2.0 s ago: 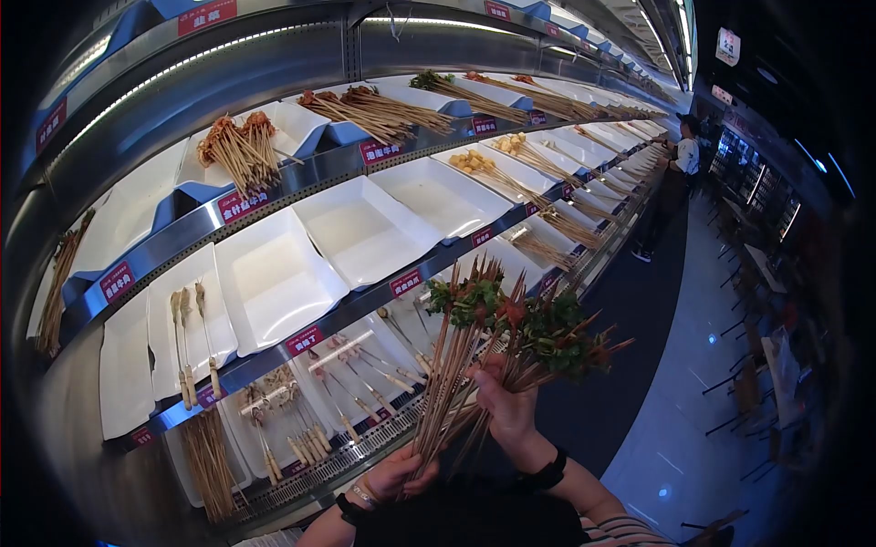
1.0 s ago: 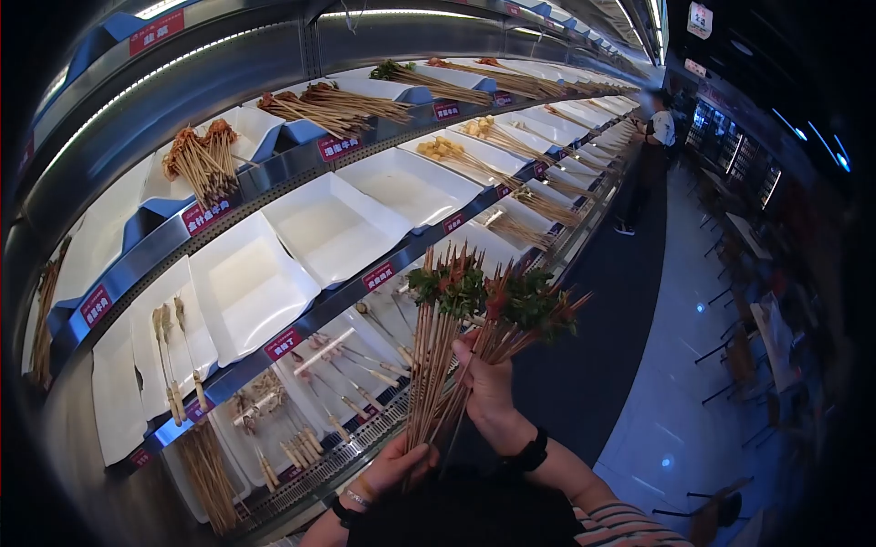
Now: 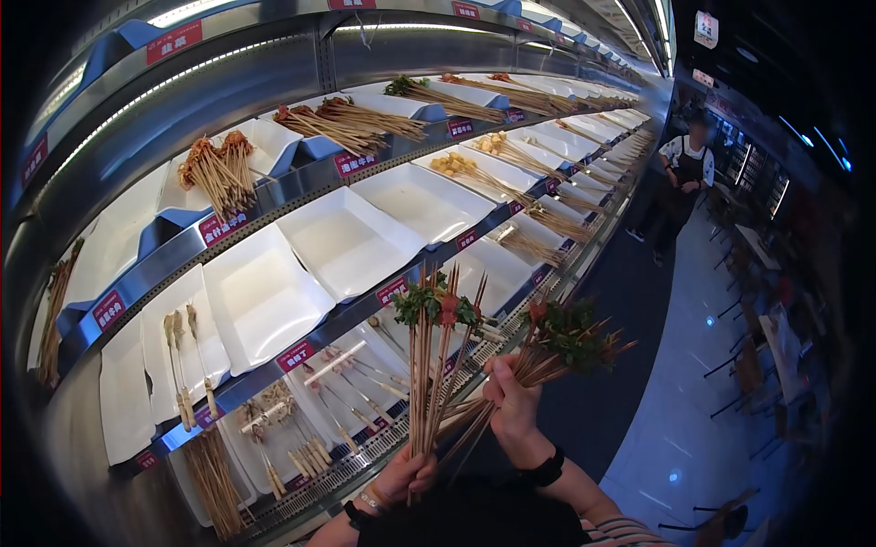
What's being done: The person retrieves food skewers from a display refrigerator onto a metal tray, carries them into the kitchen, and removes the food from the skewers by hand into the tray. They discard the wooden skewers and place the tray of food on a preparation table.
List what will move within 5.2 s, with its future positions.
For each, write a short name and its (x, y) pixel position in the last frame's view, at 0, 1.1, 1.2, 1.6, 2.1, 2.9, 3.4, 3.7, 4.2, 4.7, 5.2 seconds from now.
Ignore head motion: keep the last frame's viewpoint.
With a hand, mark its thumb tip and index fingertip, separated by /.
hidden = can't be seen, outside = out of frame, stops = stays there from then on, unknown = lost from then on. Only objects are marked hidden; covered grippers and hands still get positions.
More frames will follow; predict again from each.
small bunch of meat and herb skewers: (431, 358) (438, 365) (437, 365) (435, 362) (418, 358) (432, 345) (439, 379) (426, 382) (64, 248) (121, 226) (122, 245)
bunch of meat and herb skewers: (537, 366) (530, 370) (531, 371) (534, 372) (541, 381) (571, 387) (586, 394) (584, 396) (547, 392) (570, 386) (595, 377)
left hand: (421, 450)/(435, 443) (423, 455)/(438, 449) (422, 456)/(437, 449) (425, 456)/(439, 447) (422, 452)/(426, 431) (376, 431)/(378, 400) (336, 434)/(358, 409) (333, 443)/(347, 419) (56, 351)/(48, 307) (122, 257)/(118, 259) (103, 252)/(95, 256)
right hand: (497, 360)/(500, 361) (489, 366)/(490, 365) (492, 365)/(493, 365) (498, 366)/(497, 363) (517, 362)/(515, 364) (564, 358)/(555, 367) (592, 364)/(582, 372) (591, 367)/(582, 376) (565, 354)/(550, 361) (585, 382)/(582, 387) (604, 374)/(601, 383)

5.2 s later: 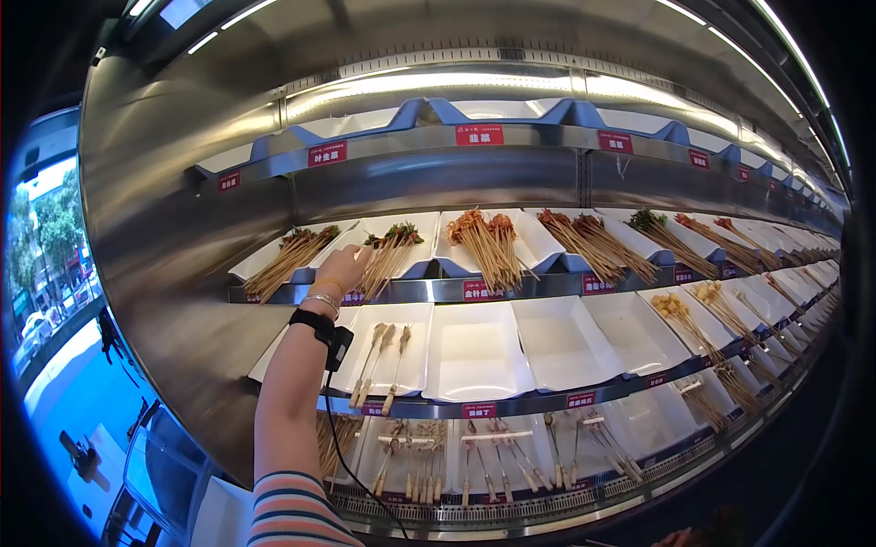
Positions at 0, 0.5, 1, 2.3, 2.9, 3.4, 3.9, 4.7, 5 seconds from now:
bunch of meat and herb skewers: (684, 531) (708, 529) hidden hidden hidden hidden hidden hidden hidden
left hand: (375, 256)/(361, 252) (582, 472)/(589, 452) unknown
right hand: (692, 526)/(685, 534) (730, 502)/(722, 501) unknown

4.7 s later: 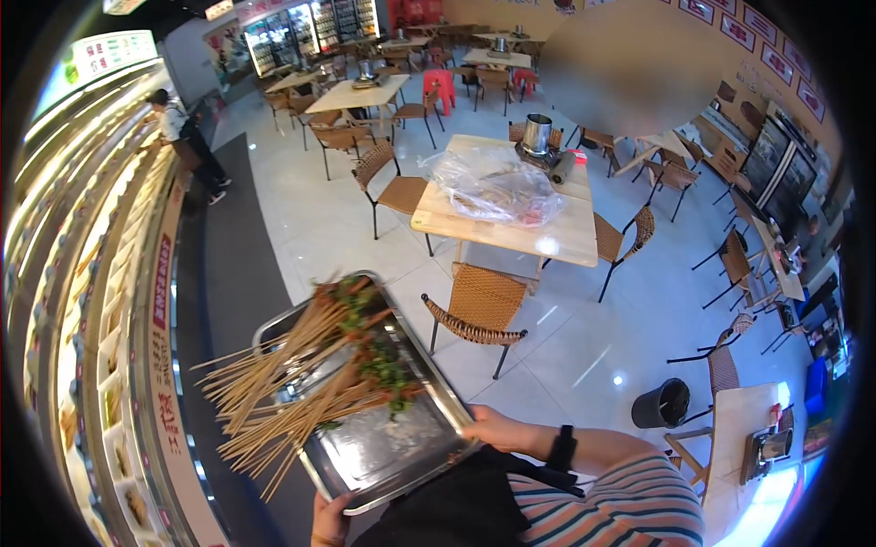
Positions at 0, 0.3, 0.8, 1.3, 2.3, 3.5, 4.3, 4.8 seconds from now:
bunch of meat and herb skewers: (326, 408) (264, 310) (254, 211) (236, 165) (234, 110) (223, 93) (220, 90) (220, 85)
bunch of meat and herb skewers: (290, 349) (243, 269) (255, 186) (229, 159) (233, 108) (222, 92) (219, 91) (219, 85)
rectangular metal tray: (367, 394) (293, 311) (284, 211) (253, 161) (245, 105) (230, 90) (222, 87) (221, 83)
left hand: (349, 494)/(343, 471) (267, 403)/(266, 384) (244, 274)/(249, 267) (233, 178)/(236, 180) (234, 110)/(236, 112) (221, 93)/(222, 94) (218, 90)/(218, 92) (218, 85)/(219, 85)
right hand: (461, 431)/(448, 418) (356, 333)/(347, 325) (307, 216)/(307, 211) (283, 159)/(281, 163) (264, 104)/(265, 106) (241, 88)/(242, 90) (232, 84)/(232, 86) (230, 81)/(230, 82)

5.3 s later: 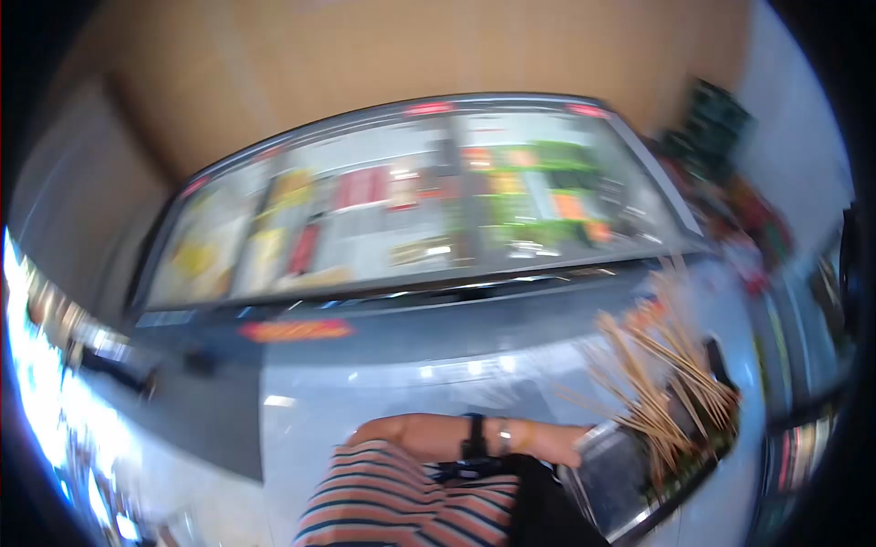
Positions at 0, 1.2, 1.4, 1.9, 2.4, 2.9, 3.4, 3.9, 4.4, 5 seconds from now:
bunch of meat and herb skewers: (654, 421) (808, 314) (816, 319) (834, 303) (845, 290) hidden hidden hidden hidden hidden
bunch of meat and herb skewers: (691, 369) (819, 308) (826, 314) (840, 299) hidden hidden hidden hidden hidden hidden
rectangular metal tray: (650, 449) (803, 338) (811, 339) (830, 321) (842, 306) hidden hidden hidden hidden hidden
left hand: (581, 466)/(609, 441) (801, 304)/(801, 309) (814, 307)/(811, 311) unknown
right hand: outside/(611, 545) (806, 365)/(805, 366) (811, 363)/(809, 365) unknown

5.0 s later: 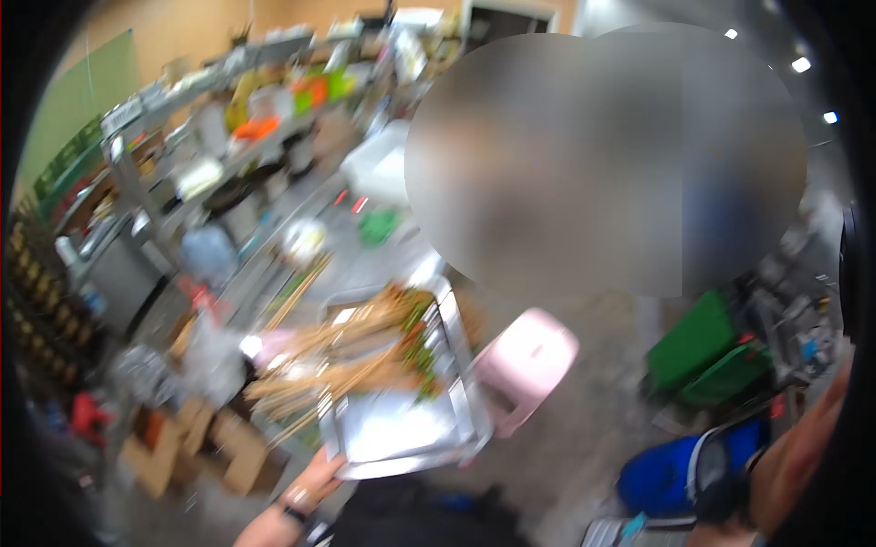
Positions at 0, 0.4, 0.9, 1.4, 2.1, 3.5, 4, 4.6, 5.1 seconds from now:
bunch of meat and herb skewers: (353, 377) (353, 337) (367, 291) (383, 262) (391, 263) (453, 180) (404, 208) (423, 259) (416, 263)
bunch of meat and herb skewers: (353, 325) (344, 295) (356, 258) (364, 241) (374, 250) (440, 180) (390, 219) (390, 277) (391, 280)
rectangular metal tray: (402, 380) (393, 341) (399, 293) (395, 269) stops
left hand: (350, 452)/(353, 435) (362, 402)/(360, 385) (385, 335)/(385, 328) (361, 269)/(349, 256) (382, 305)/(369, 272) (451, 236)/(436, 222) (404, 213)/(414, 221) (400, 269)/(408, 274) (401, 277)/(407, 281)

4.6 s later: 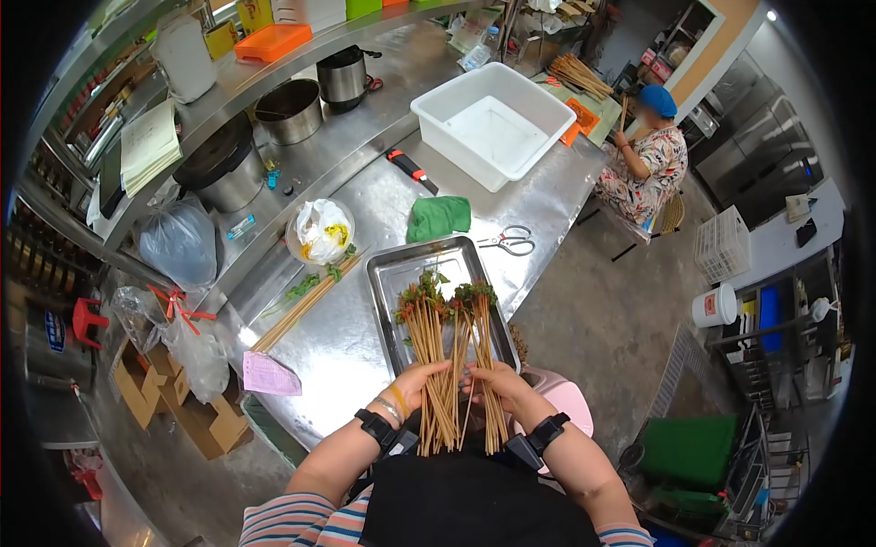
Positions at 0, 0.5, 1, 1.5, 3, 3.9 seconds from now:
bunch of meat and herb skewers: (485, 358) (472, 352) (464, 356) (466, 357) (475, 324) (450, 327)
left hand: (447, 358)/(456, 361) (445, 363)/(450, 365) (443, 366)/(447, 366) (444, 366)/(450, 368) (425, 363)/(423, 348) (433, 363)/(427, 340)
right hand: (471, 364)/(467, 366) (461, 361)/(457, 362) (454, 358)/(451, 359) (454, 360)/(454, 364) (484, 331)/(483, 324) (471, 364)/(473, 350)

